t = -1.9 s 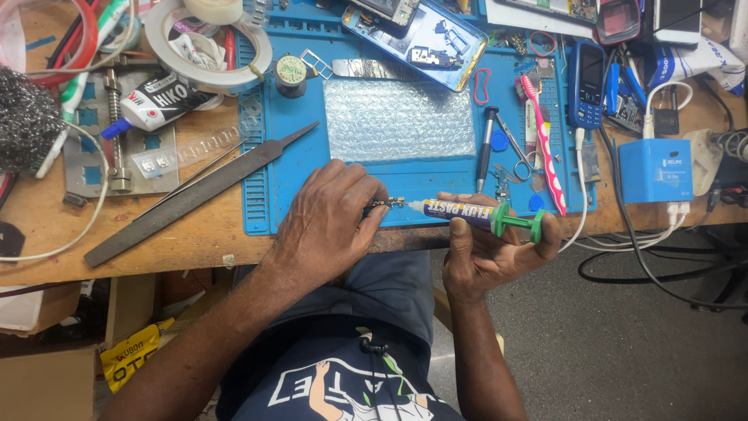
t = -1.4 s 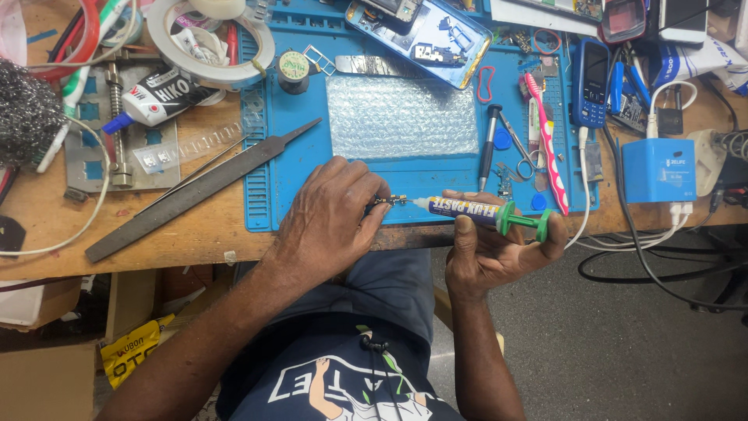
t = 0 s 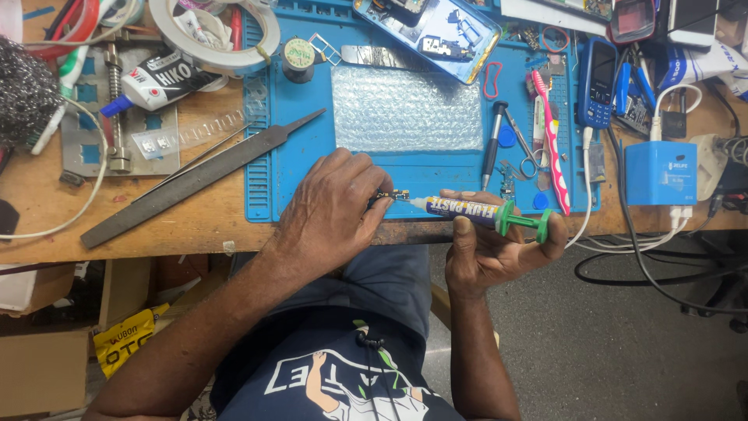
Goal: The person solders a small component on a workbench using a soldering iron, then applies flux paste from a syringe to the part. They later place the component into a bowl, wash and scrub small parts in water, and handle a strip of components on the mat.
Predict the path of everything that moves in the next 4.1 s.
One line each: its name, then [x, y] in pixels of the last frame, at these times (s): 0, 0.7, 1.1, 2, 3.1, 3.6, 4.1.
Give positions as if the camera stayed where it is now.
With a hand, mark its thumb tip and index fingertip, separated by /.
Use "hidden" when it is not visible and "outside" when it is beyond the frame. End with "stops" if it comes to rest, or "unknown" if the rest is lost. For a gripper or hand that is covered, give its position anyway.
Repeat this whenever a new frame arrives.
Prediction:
flux paste syringe with green plunger: [480, 213] [485, 212] [486, 216] [481, 214] [474, 211] [498, 209] [516, 140]
left hand: [387, 205]/[383, 194] [388, 208]/[383, 196] [388, 210]/[384, 199] [387, 208]/[382, 197] [382, 205]/[378, 194] [374, 207]/[368, 196] [357, 209]/[358, 189]
right hand: [464, 215]/[545, 217] [472, 212]/[559, 219] [474, 217]/[561, 225] [472, 216]/[559, 223] [465, 211]/[553, 217] [496, 211]/[594, 215] [501, 154]/[546, 106]

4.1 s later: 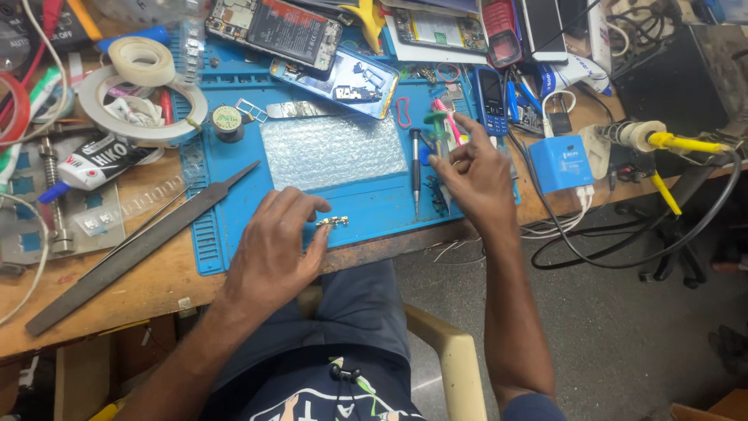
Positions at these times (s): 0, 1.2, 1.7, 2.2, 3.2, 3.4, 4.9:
bubble wrap sheet: [333, 150] [333, 150] [333, 150] [333, 150] [333, 150] [333, 150] [369, 122]
left hand: [324, 229]/[321, 210] [126, 164]/[106, 117] outside [182, 219]/[183, 192] [211, 261]/[202, 242] [206, 266]/[196, 250] [316, 126]/[329, 131]
right hand: [437, 161]/[461, 117] [407, 197]/[423, 194] [418, 190]/[431, 180] [479, 183]/[485, 179] [474, 169]/[479, 154] [491, 163]/[494, 156] [473, 179]/[482, 175]

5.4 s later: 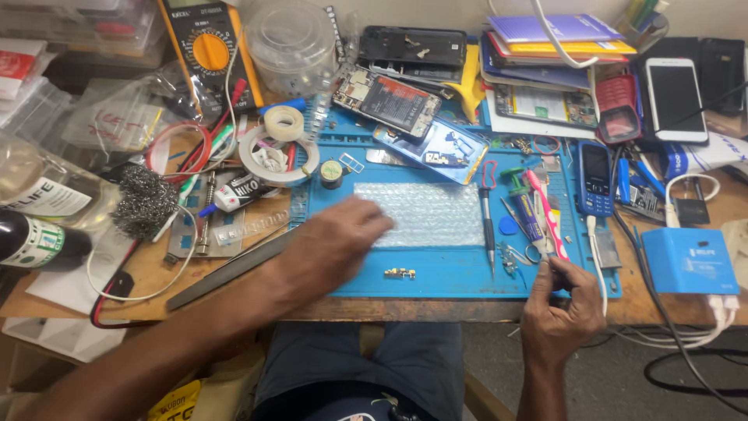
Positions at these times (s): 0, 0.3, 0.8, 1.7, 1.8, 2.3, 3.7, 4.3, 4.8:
clear component strip: [323, 103] [323, 103] [323, 103] [323, 103] [323, 103] hidden [307, 103] [525, 279] [524, 262]
left hand: [364, 236]/[386, 226] [291, 249]/[295, 223] [277, 252]/[277, 231] [215, 308]/[216, 287] [215, 302]/[213, 283] [202, 160]/[201, 141] [298, 74]/[294, 67] [330, 74]/[345, 62] [366, 29]/[361, 32]
right hand: [547, 262]/[553, 266] [547, 263]/[553, 265] [552, 267]/[559, 268] [565, 263]/[571, 255] [565, 259]/[571, 251] [566, 258]/[574, 255] [552, 265]/[568, 259] [519, 279]/[529, 261] [517, 271]/[536, 260]

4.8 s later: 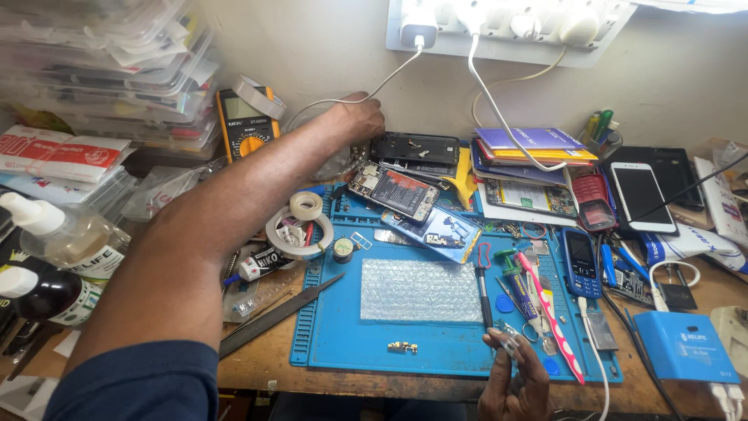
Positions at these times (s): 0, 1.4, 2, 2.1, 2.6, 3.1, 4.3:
clear component strip: [508, 341] [457, 311] hidden hidden hidden hidden [390, 232]
round clear plastic lid: [321, 134] [321, 134] [321, 134] [321, 134] [315, 127] [293, 88] [264, 52]
left hand: [369, 131]/[365, 133] [394, 303]/[395, 277] [359, 147]/[360, 146] [362, 145]/[362, 143] [332, 162]/[335, 106] [307, 94]/[305, 76] [268, 53]/[269, 40]
right hand: [504, 351]/[521, 340] [455, 323]/[452, 305] [465, 311]/[464, 290] [467, 309]/[465, 286] [468, 308]/[469, 285] [466, 302]/[471, 277] [305, 122]/[304, 112]

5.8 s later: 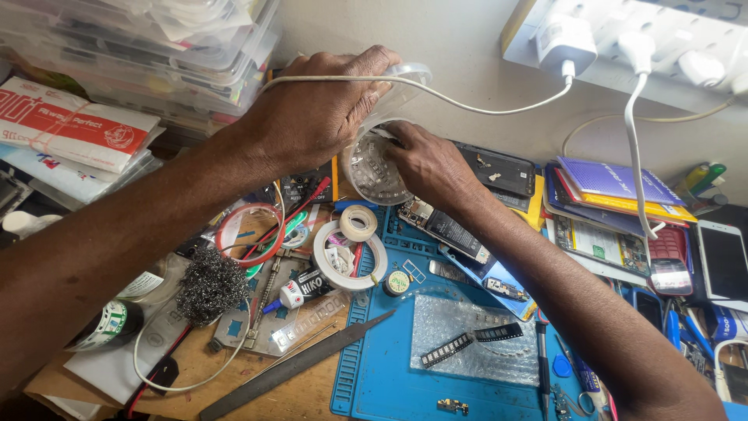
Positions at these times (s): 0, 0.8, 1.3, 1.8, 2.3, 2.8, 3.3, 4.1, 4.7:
round clear plastic lid: [392, 94] [395, 93] [398, 96] [392, 100] [402, 102] [404, 103] [404, 100] [399, 97] [400, 105]
left hand: [385, 90]/[389, 65] [388, 94]/[394, 68] [387, 92]/[397, 65] [380, 92]/[394, 61] [379, 98]/[401, 65] [384, 100]/[404, 69] [384, 98]/[404, 66] [388, 93]/[401, 65] [387, 101]/[403, 73]
right hand: [399, 162]/[390, 155] [395, 162]/[386, 150] [390, 173]/[384, 156] [389, 170]/[387, 156] [389, 189]/[399, 180] [389, 181]/[390, 180] [399, 210]/[387, 200] [394, 168]/[390, 172] [373, 180]/[379, 137]

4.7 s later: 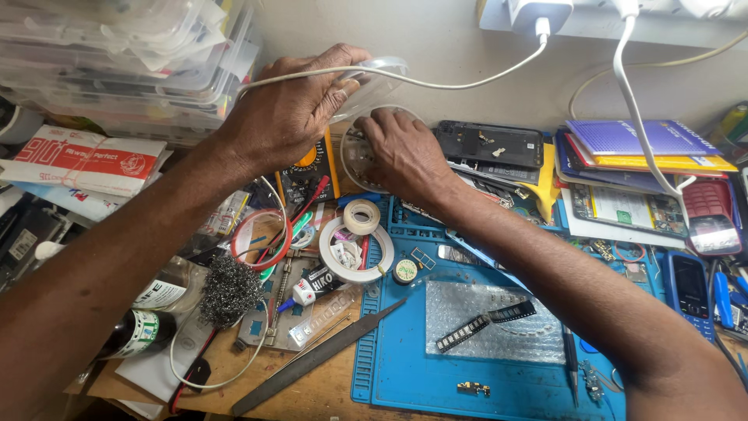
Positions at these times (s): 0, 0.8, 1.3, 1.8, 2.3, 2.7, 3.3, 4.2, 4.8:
round clear plastic lid: [367, 88] [366, 82] [364, 84] [364, 84] [365, 84] [364, 83] [362, 82] [358, 88] [354, 78]
left hand: [353, 86]/[365, 56] [349, 84]/[359, 49] [346, 84]/[357, 48] [350, 83]/[357, 50] [350, 84]/[358, 53] [348, 84]/[356, 53] [346, 80]/[351, 47] [341, 89]/[350, 53] [338, 65]/[348, 36]
right hand: [368, 168]/[367, 125] [375, 162]/[371, 158] [367, 164]/[367, 158] [368, 164]/[370, 158] [377, 163]/[376, 158] [370, 156]/[375, 156] [387, 162]/[380, 147] [378, 183]/[367, 134] [387, 177]/[365, 127]

